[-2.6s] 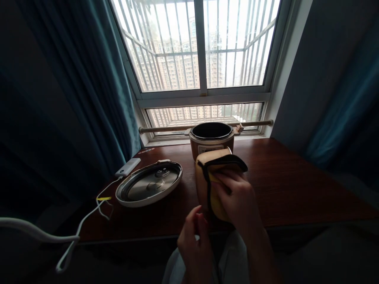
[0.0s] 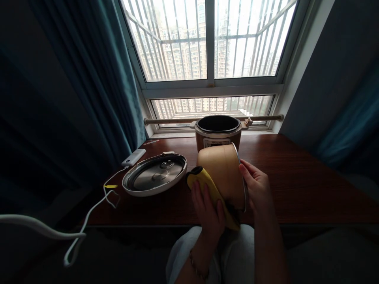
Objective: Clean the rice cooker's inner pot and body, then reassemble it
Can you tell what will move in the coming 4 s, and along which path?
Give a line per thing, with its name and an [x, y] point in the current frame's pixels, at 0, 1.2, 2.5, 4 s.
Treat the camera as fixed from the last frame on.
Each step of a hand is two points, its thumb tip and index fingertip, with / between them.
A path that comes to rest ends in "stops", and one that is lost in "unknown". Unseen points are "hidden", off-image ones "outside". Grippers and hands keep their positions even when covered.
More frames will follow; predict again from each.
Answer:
yellow cloth with black trim: [208, 194] [208, 191] [207, 193] [220, 193]
left hand: [216, 200]/[204, 185] [217, 195]/[208, 180] [207, 191]/[197, 176] [233, 205]/[235, 189]
right hand: [240, 166]/[238, 159] [235, 166]/[229, 168] [236, 172]/[232, 168] [243, 175]/[236, 177]

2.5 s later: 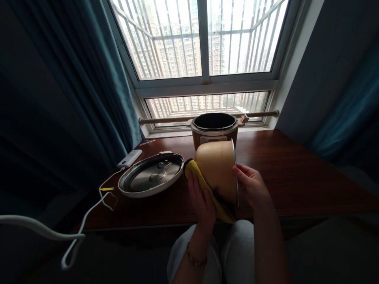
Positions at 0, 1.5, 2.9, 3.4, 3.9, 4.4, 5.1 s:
yellow cloth with black trim: [205, 191] [218, 191] [214, 187] [208, 194] [208, 192] [220, 189] [209, 193]
left hand: [205, 189]/[195, 175] [231, 202]/[233, 186] [228, 198]/[225, 182] [207, 192]/[197, 179] [219, 197]/[211, 182] [232, 202]/[232, 186] [216, 197]/[206, 182]
right hand: [233, 169]/[229, 165] [240, 172]/[233, 174] [239, 183]/[232, 182] [237, 175]/[229, 174] [239, 181]/[231, 179] [240, 177]/[233, 176] [240, 181]/[231, 179]

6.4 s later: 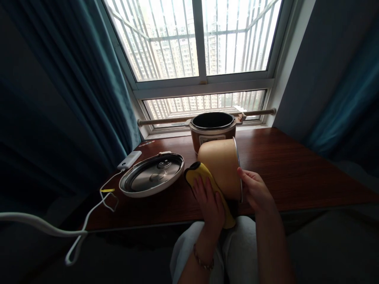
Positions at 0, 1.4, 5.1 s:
golden inner pot: [220, 169] [218, 171] [223, 199]
yellow cloth with black trim: [208, 191] [220, 190] [201, 206]
left hand: [216, 193]/[207, 179] [233, 202]/[235, 188] [199, 196]/[208, 188]

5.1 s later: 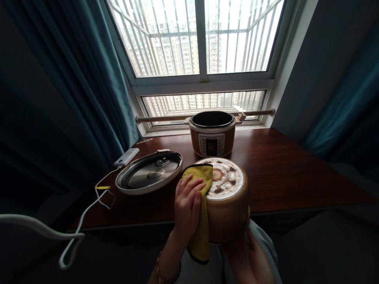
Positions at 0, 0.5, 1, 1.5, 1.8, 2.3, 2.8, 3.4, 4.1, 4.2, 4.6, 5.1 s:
yellow cloth with black trim: [199, 204] [201, 208] [198, 212] [205, 212] [221, 214] [234, 193] [236, 187] [231, 168] [248, 200] [246, 199] [221, 201] [241, 199]
left hand: [198, 193]/[207, 186] [200, 200]/[208, 191] [183, 207]/[177, 190] [178, 228]/[169, 208] [186, 222]/[181, 200] [207, 223]/[200, 194] [209, 220]/[202, 194] [207, 217]/[203, 193] [206, 216]/[202, 194] [205, 217]/[202, 194] [201, 215]/[202, 194] [201, 215]/[203, 194]

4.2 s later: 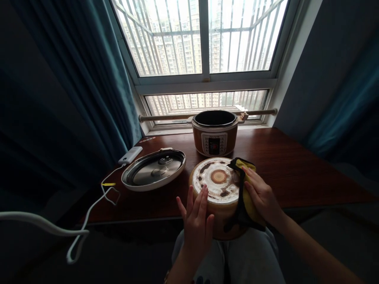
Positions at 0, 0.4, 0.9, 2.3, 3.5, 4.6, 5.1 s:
yellow cloth with black trim: [248, 196] [224, 197] [244, 195] [254, 179] [216, 202] [216, 190] [191, 172]
left hand: [209, 212]/[207, 190] [205, 211]/[206, 190] [205, 210]/[207, 190] [204, 209]/[208, 191] [225, 214]/[215, 188] [233, 183]/[241, 172] [200, 160]/[209, 166]
right hand: [247, 183]/[241, 170] [213, 209]/[210, 191] [235, 181]/[229, 175] [248, 169]/[241, 171] [226, 185]/[218, 176] [246, 207]/[239, 209] [245, 206]/[239, 208]

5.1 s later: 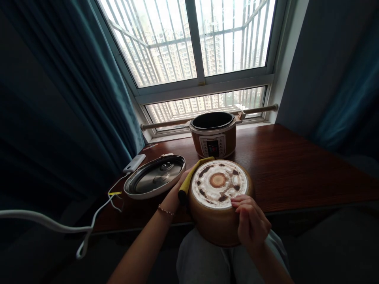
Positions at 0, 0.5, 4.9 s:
yellow cloth with black trim: [189, 177] [194, 219] [211, 198]
left hand: [198, 164]/[208, 170] [188, 207]/[187, 190] [188, 187]/[182, 178]
right hand: [243, 211]/[235, 214] [243, 211]/[235, 215] [198, 216]/[198, 197]

